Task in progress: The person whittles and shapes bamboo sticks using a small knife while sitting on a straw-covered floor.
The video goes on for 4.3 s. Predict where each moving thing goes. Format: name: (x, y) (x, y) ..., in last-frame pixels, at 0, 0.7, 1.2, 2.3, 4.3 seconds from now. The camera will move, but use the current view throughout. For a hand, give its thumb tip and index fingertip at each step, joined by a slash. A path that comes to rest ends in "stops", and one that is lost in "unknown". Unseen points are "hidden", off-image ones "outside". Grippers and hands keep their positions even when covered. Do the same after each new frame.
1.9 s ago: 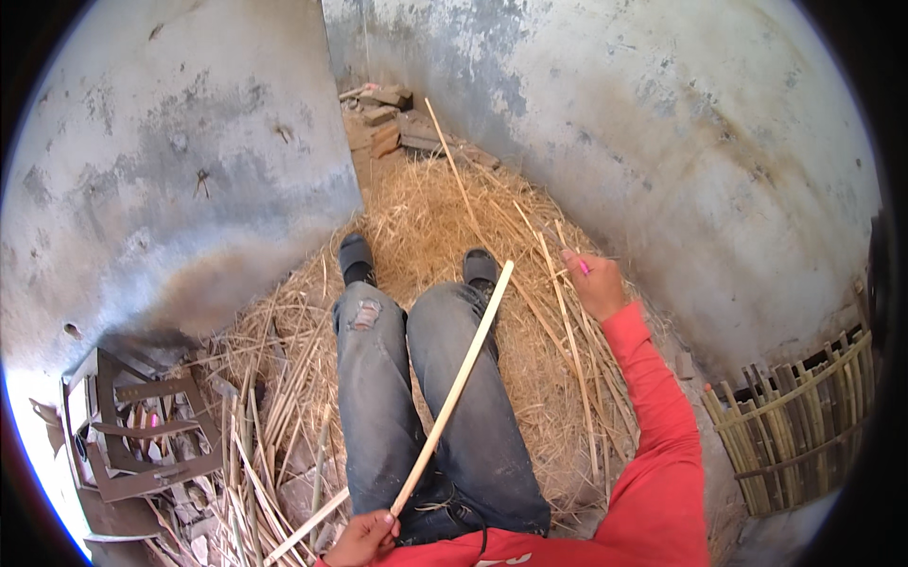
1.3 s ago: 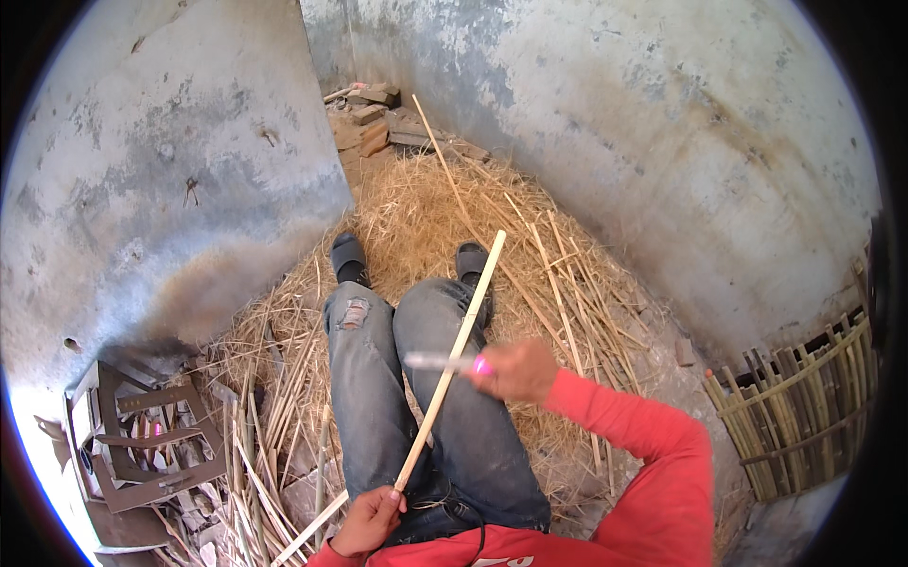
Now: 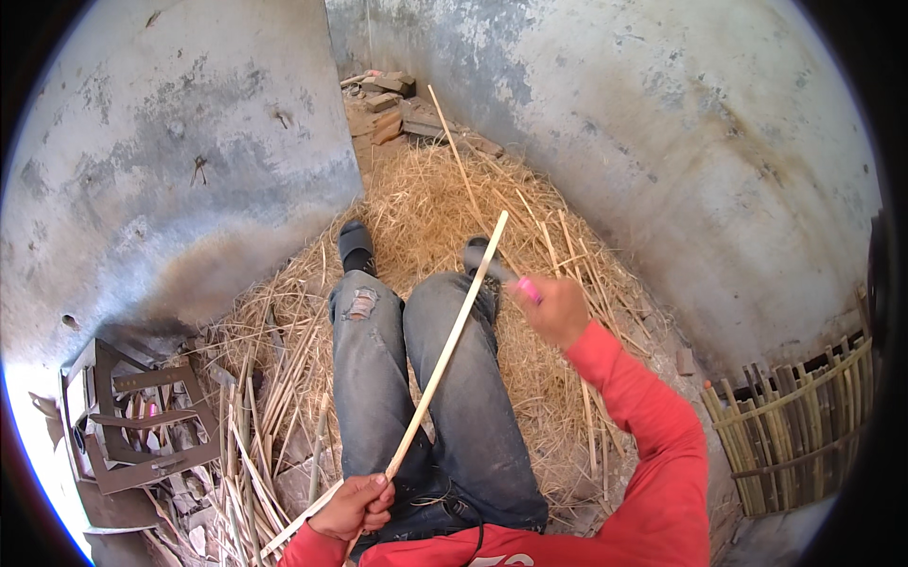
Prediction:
long pale bamboo strip: (440, 367) (430, 381) (441, 373) (425, 372) (458, 355)
small knife with pink handle: (516, 282) (492, 287) (450, 390) (493, 262) (461, 365)
left hand: (380, 474)/(382, 501) (383, 469)/(375, 491) (395, 469)/(400, 493) (374, 474)/(358, 496) (410, 457)/(416, 453)
right hand: (507, 288)/(528, 300) (482, 316)/(504, 320) (456, 400)/(489, 388) (482, 273)/(500, 281) (470, 365)/(499, 361)

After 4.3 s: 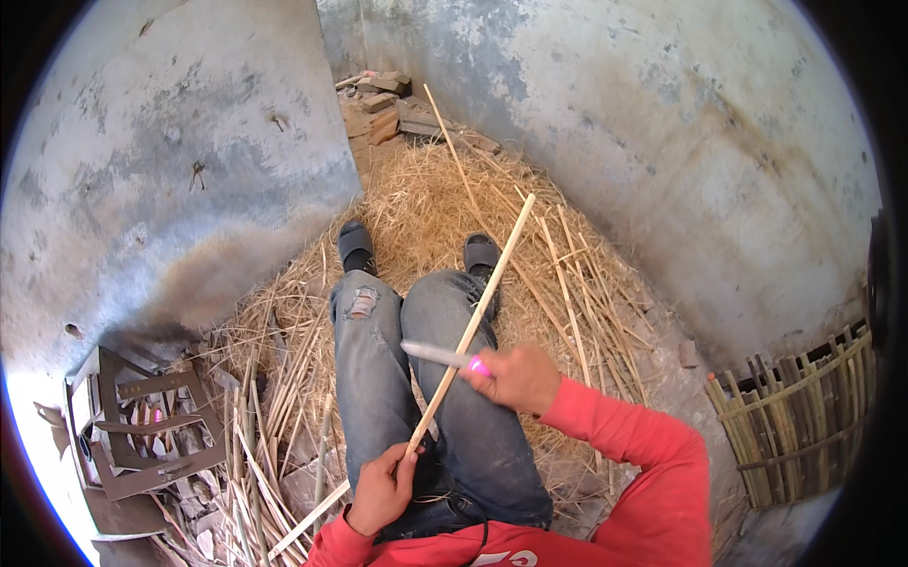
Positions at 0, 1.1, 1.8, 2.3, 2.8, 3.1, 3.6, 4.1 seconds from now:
long pale bamboo strip: (460, 352) (445, 347) (442, 350) (437, 354) (438, 348) (442, 347) (445, 353) (441, 362)
small knife with pink handle: (463, 361) (564, 225) (500, 264) (494, 262) (453, 318) (503, 255) (475, 276) (530, 210)
left hand: (414, 454)/(419, 451) (392, 465)/(398, 466) (397, 468)/(411, 473) (394, 469)/(406, 472) (393, 468)/(406, 470) (391, 468)/(407, 473) (389, 476)/(406, 482) (382, 483)/(399, 487)
right hand: (471, 361)/(500, 357) (551, 232)/(560, 245) (498, 283)/(497, 273) (488, 288)/(497, 285) (473, 311)/(491, 304) (505, 265)/(518, 270) (483, 288)/(498, 289) (533, 219)/(541, 239)

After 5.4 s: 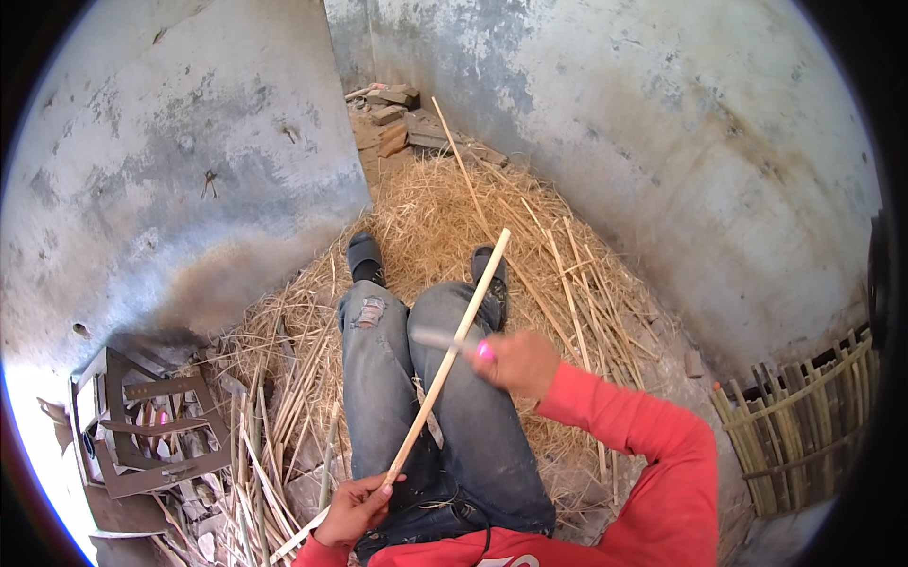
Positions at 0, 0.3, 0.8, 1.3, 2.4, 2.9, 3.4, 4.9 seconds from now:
long pale bamboo strip: (443, 371) (444, 369) (443, 371) (441, 371) (436, 370) (433, 380) (426, 395) (430, 392)
small knife with pink handle: (470, 346) (484, 312) (477, 324) (471, 318) (506, 237) (505, 261) (466, 333) (521, 217)
left hand: (391, 486)/(404, 478) (393, 488)/(406, 480) (390, 488)/(403, 479) (392, 488)/(405, 481) (388, 491)/(405, 491) (379, 494)/(400, 499) (374, 498)/(389, 512) (376, 498)/(372, 517)
right hand: (471, 347)/(502, 353) (477, 327)/(503, 335) (475, 331)/(499, 334) (478, 308)/(503, 318) (506, 243)/(526, 258) (494, 271)/(512, 285) (466, 336)/(494, 341) (516, 225)/(532, 246)

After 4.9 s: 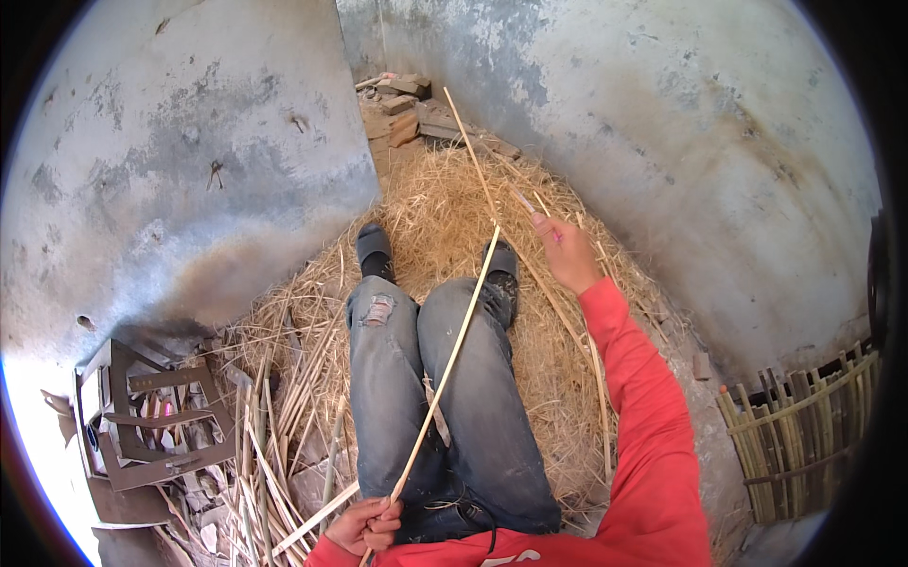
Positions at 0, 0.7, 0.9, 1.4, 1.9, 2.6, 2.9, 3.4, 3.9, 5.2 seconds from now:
long pale bamboo strip: (438, 393) (439, 390) (444, 385) (454, 364) (450, 383) (453, 382) (453, 368) (463, 353) (461, 351) (468, 345)
small knife with pink handle: (535, 214) (495, 286) (524, 238) (487, 323) (507, 290) (531, 264) (547, 256) (540, 260) (478, 349) (489, 320)
left hand: (381, 499)/(377, 518) (387, 482)/(385, 503) (390, 473)/(391, 494) (409, 436)/(409, 456) (413, 436)/(402, 459) (384, 489)/(402, 490) (333, 493)/(345, 504) (358, 466)/(361, 489) (373, 459)/(373, 481) (368, 450)/(373, 475)
right hand: (530, 222)/(546, 244) (497, 293)/(512, 307) (531, 244)/(533, 268) (493, 322)/(501, 340) (517, 289)/(528, 310) (537, 264)/(546, 291) (549, 260)/(549, 285) (539, 275)/(533, 295) (502, 315)/(507, 342) (498, 313)/(499, 329)

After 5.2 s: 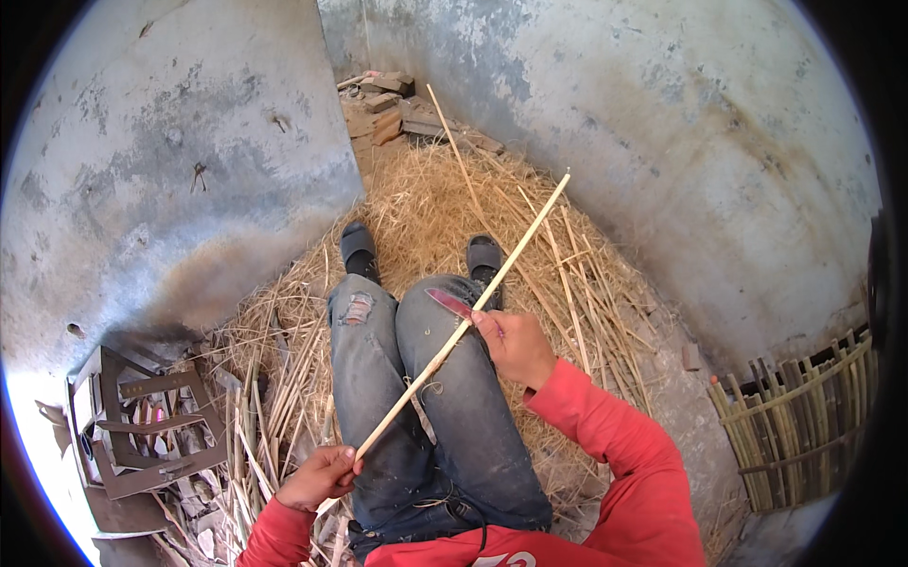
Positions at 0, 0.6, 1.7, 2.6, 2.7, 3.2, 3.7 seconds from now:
long pale bamboo strip: (453, 340) (458, 328) (439, 344) (456, 326) (461, 316) (438, 345) (458, 320)
small knife with pink handle: (472, 315) (510, 267) (525, 209) (456, 339) (481, 309) (527, 208) (456, 332)
left hand: (355, 448)/(361, 473) (377, 434)/(383, 459) (357, 476)/(351, 493) (385, 448)/(395, 467) (377, 455)/(388, 473) (334, 486)/(349, 503) (366, 451)/(379, 470)
right hand: (481, 307)/(483, 324) (504, 284)/(503, 307) (529, 205)/(532, 230) (462, 334)/(480, 355) (478, 303)/(493, 330) (531, 210)/(538, 241) (459, 337)/(477, 357)

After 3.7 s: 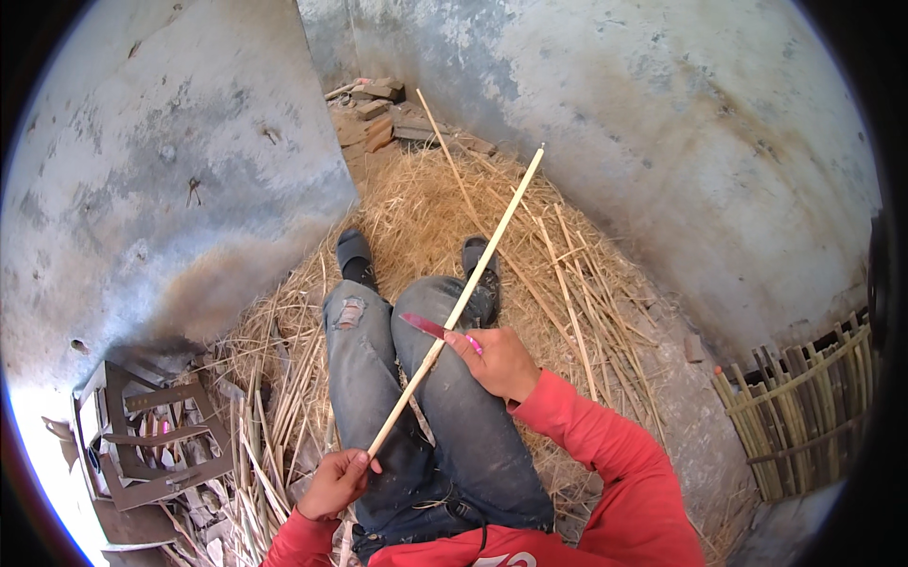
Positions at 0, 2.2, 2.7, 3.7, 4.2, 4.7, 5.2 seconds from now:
long pale bamboo strip: (450, 323) (419, 357) (422, 356) (438, 350) (438, 347) stops
small knife with pink handle: (447, 335) (450, 304) (468, 290) (467, 324) (459, 323) (470, 322) (477, 308)
left hand: (364, 455)/(377, 473) (379, 424)/(368, 407) (377, 424)/(378, 421) (398, 413)/(408, 415) stops
right hand: (449, 339)/(470, 359) (458, 306)/(466, 317) (464, 304)/(478, 322) (466, 323)/(472, 335) (473, 309)/(484, 327) (475, 312)/(481, 331) (461, 327)/(470, 325)

